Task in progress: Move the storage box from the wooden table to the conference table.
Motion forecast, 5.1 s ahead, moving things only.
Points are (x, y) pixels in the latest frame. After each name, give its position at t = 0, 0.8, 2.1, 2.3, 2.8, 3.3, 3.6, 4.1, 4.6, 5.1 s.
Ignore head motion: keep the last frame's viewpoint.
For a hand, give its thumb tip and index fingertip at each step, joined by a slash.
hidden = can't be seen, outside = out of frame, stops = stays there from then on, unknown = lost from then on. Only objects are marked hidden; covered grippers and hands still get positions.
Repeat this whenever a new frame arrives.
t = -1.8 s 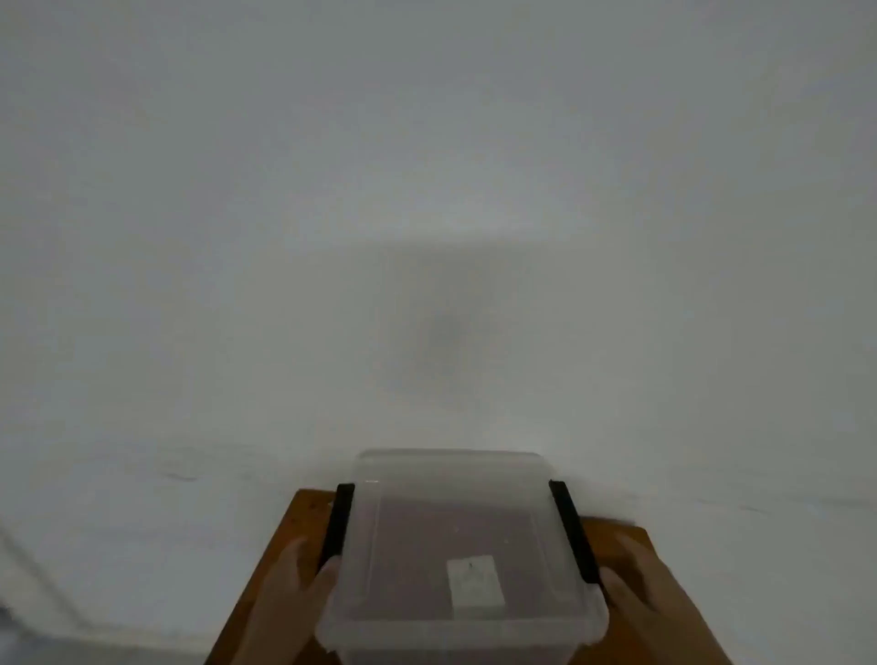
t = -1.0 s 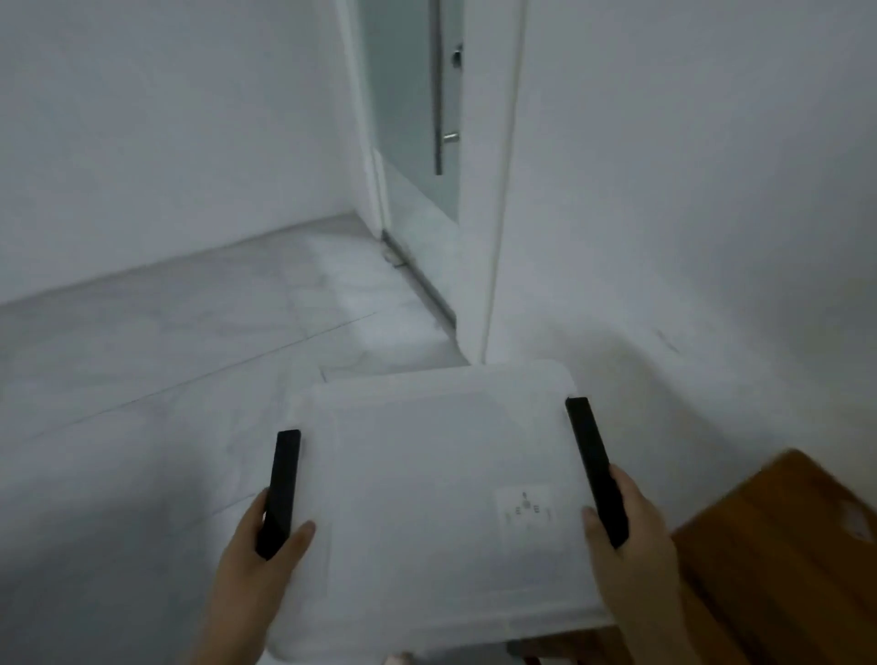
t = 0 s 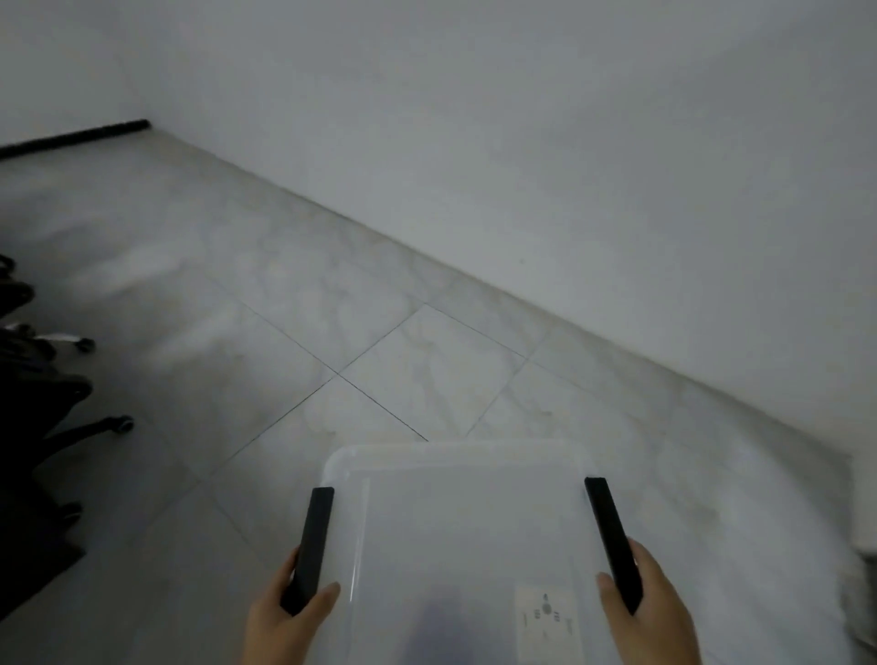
clear plastic storage box with black latches: (463, 569) (362, 194) (155, 98) (125, 84) (85, 68) (43, 59) (25, 49) outside outside outside
clear plastic box lid: (463, 555) (361, 194) (154, 98) (124, 83) (83, 67) (42, 58) (23, 48) outside outside outside
small white remote-like device with display: (548, 621) (399, 208) (190, 112) (160, 99) (118, 84) (78, 74) (58, 65) (21, 62) outside outside
left hand: (342, 583)/(312, 537) (309, 210)/(290, 204) (129, 109)/(114, 110) (97, 94)/(82, 95) (58, 74)/(45, 73) (18, 62)/(6, 64) outside outside outside outside
right hand: (591, 570)/(611, 532) (411, 185)/(415, 176) (188, 93)/(190, 89) (158, 78)/(159, 74) (115, 64)/(119, 61) (73, 56)/(76, 55) (52, 47)/(57, 46) (7, 42)/(6, 42) outside outside

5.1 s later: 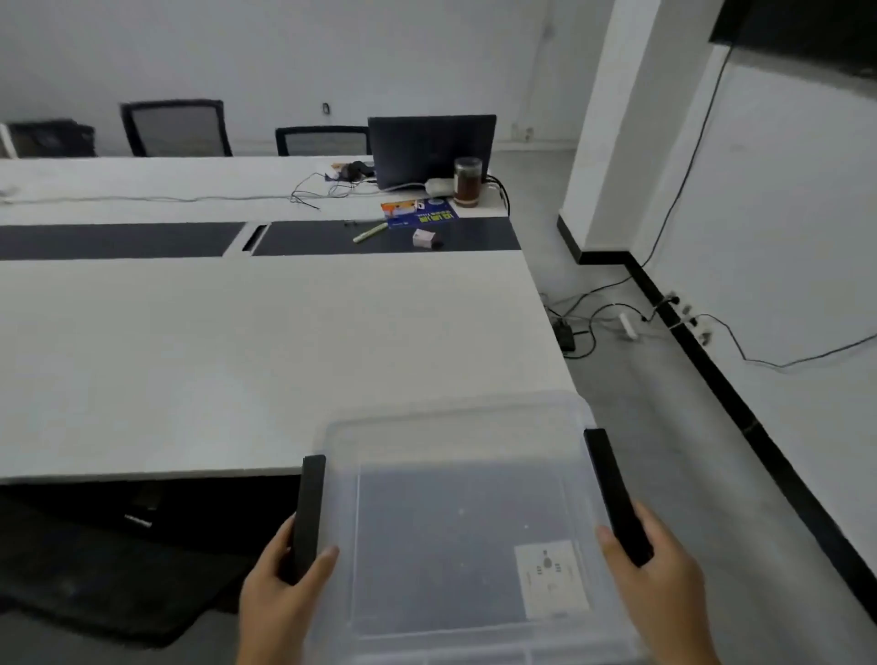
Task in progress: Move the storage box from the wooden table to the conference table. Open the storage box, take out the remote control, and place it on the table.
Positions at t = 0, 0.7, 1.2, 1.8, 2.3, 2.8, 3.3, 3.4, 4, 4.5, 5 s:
clear plastic storage box with black latches: (466, 542) (440, 373) (429, 363) stops
clear plastic box lid: (466, 521) (437, 345) (427, 333) (427, 333) (427, 333) (427, 333) (429, 329) (430, 338) (279, 294) (176, 387) (176, 374)
small white remote-like device with display: (551, 577) (497, 413) (483, 408) stops
left hand: (336, 552)/(308, 510) (359, 345)/(348, 334) (422, 312)/(416, 316) (422, 310)/(419, 333) (345, 321)/(325, 323) (331, 326)/(331, 334) (345, 343)/(323, 348) (333, 352)/(325, 353) (214, 330)/(170, 333) (140, 415)/(80, 442) (164, 398)/(126, 409)
right hand: (594, 532)/(616, 498) (520, 354)/(528, 345) (499, 329)/(527, 316) (513, 326)/(516, 334) (443, 321)/(455, 330) (438, 320)/(450, 339) (491, 310)/(504, 327) (500, 331)/(512, 329) (348, 280)/(369, 259) (231, 377)/(254, 373) (240, 341)/(255, 330)

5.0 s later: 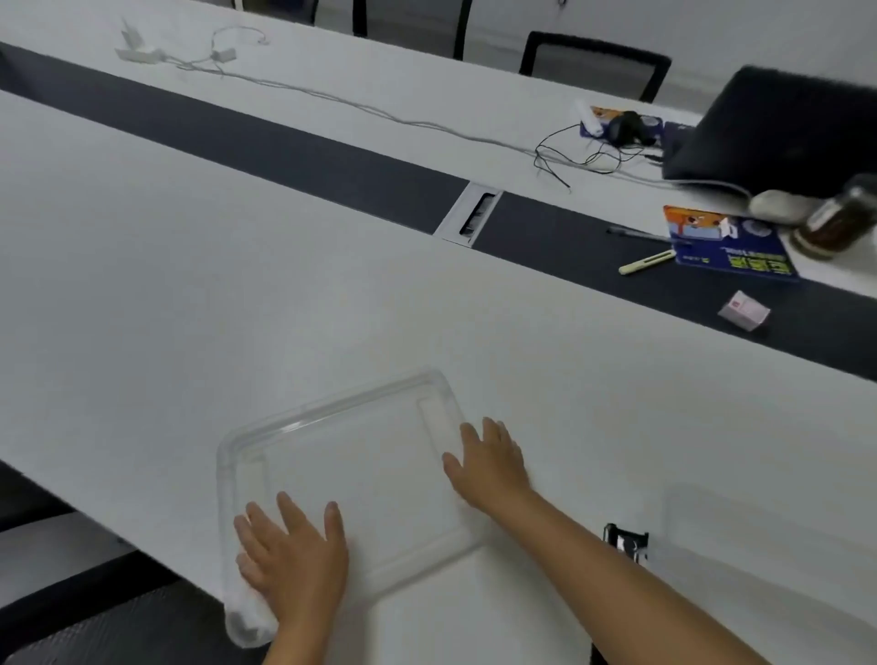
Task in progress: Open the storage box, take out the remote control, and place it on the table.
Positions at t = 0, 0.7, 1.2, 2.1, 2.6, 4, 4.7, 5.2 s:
clear plastic box lid: (356, 496) (427, 492) stops
small white remote-like device with display: outside outside outside outside (838, 625) (814, 657) (836, 600) (804, 526)
left hand: (328, 509)/(277, 500) (717, 434)/(716, 425) (740, 511)/(737, 500) outside (870, 645)/(848, 583) outside/(819, 652) outside outside
right hand: (449, 446)/(465, 415) (814, 440)/(796, 427) outside outside outside outside outside outside

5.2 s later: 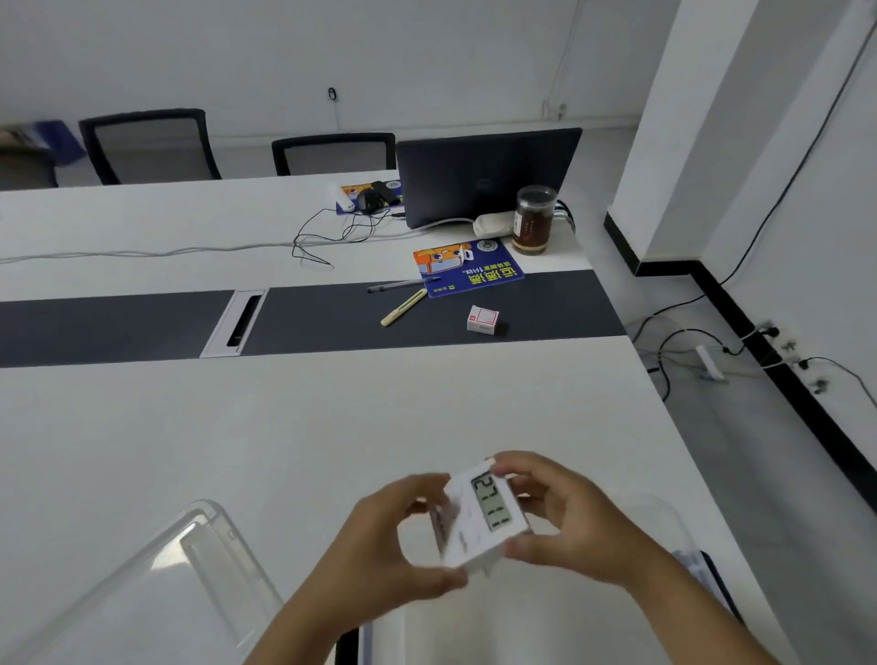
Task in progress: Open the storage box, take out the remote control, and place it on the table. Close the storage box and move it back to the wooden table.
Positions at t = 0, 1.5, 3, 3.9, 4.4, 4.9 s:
clear plastic box lid: (158, 610) outside outside outside outside outside
small white remote-like device with display: (478, 516) (456, 368) stops
left hand: (466, 588)/(458, 504) outside outside outside/(487, 537) outside/(487, 544) (545, 624)/(485, 542)
right hand: (497, 581)/(482, 483) (212, 581)/(223, 535) (714, 612)/(728, 628) (695, 648)/outside outside (702, 661)/(746, 656)

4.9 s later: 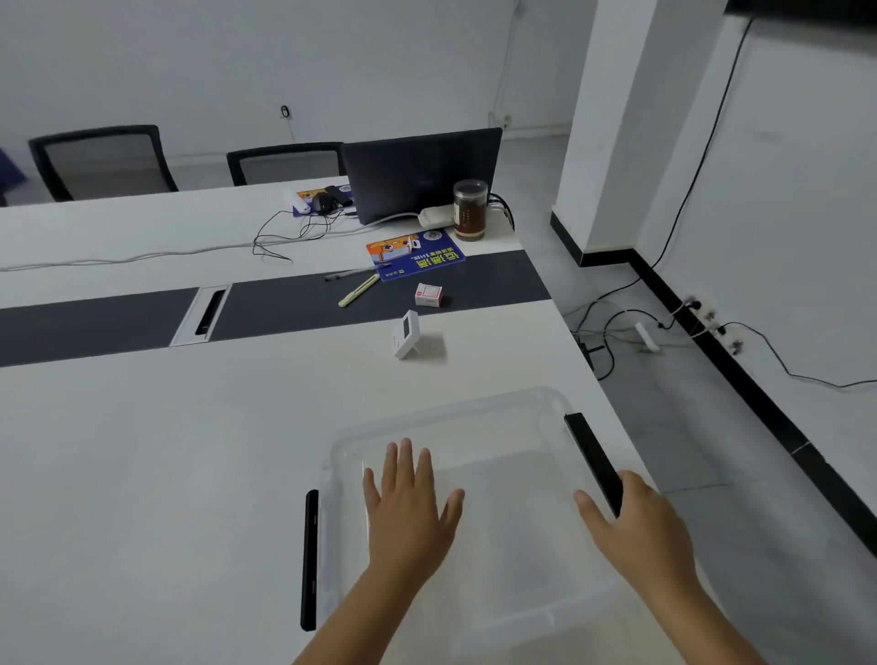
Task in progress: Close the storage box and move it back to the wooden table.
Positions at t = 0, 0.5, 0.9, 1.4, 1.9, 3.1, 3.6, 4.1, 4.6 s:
clear plastic storage box with black latches: (469, 535) (469, 535) (469, 535) (469, 535) (446, 544) outside hidden hidden hidden
clear plastic box lid: (469, 518) (469, 518) (469, 518) (469, 518) (431, 536) hidden hidden hidden hidden
left hand: (460, 474)/(420, 435) (356, 559)/(330, 561) (357, 549)/(321, 544) (354, 549)/(316, 516) (317, 608)/(276, 587) unknown
right hand: (578, 494)/(611, 490) (507, 522)/(523, 448) (497, 507)/(519, 452) (507, 505)/(526, 446) (527, 514)/(538, 445) unknown

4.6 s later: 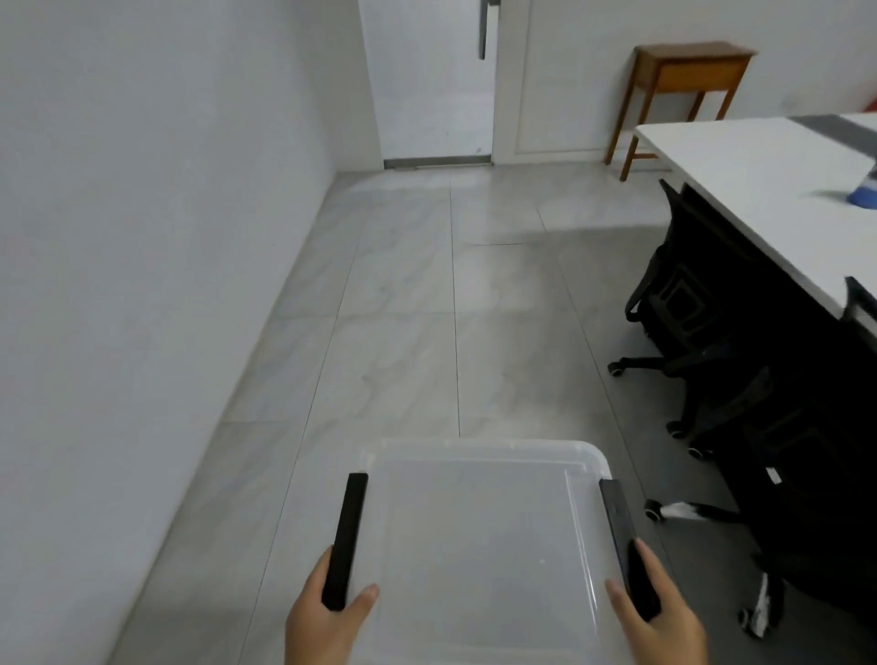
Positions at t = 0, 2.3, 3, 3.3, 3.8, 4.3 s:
clear plastic storage box with black latches: (482, 562) (600, 104) (683, 84) (718, 71) (719, 36) (701, 35)
clear plastic box lid: (482, 551) (601, 101) (684, 82) (719, 68) (720, 33) (701, 30)
left hand: (380, 593)/(344, 548) (577, 93)/(571, 94) (663, 72)/(659, 73) (694, 72)/(684, 71) (699, 30)/(691, 31) (687, 26)/(679, 26)
right hand: (597, 589)/(619, 538) (621, 87)/(633, 90) (704, 72)/(716, 73) (745, 50)/(757, 48) (749, 22)/(757, 18) (726, 23)/(726, 24)

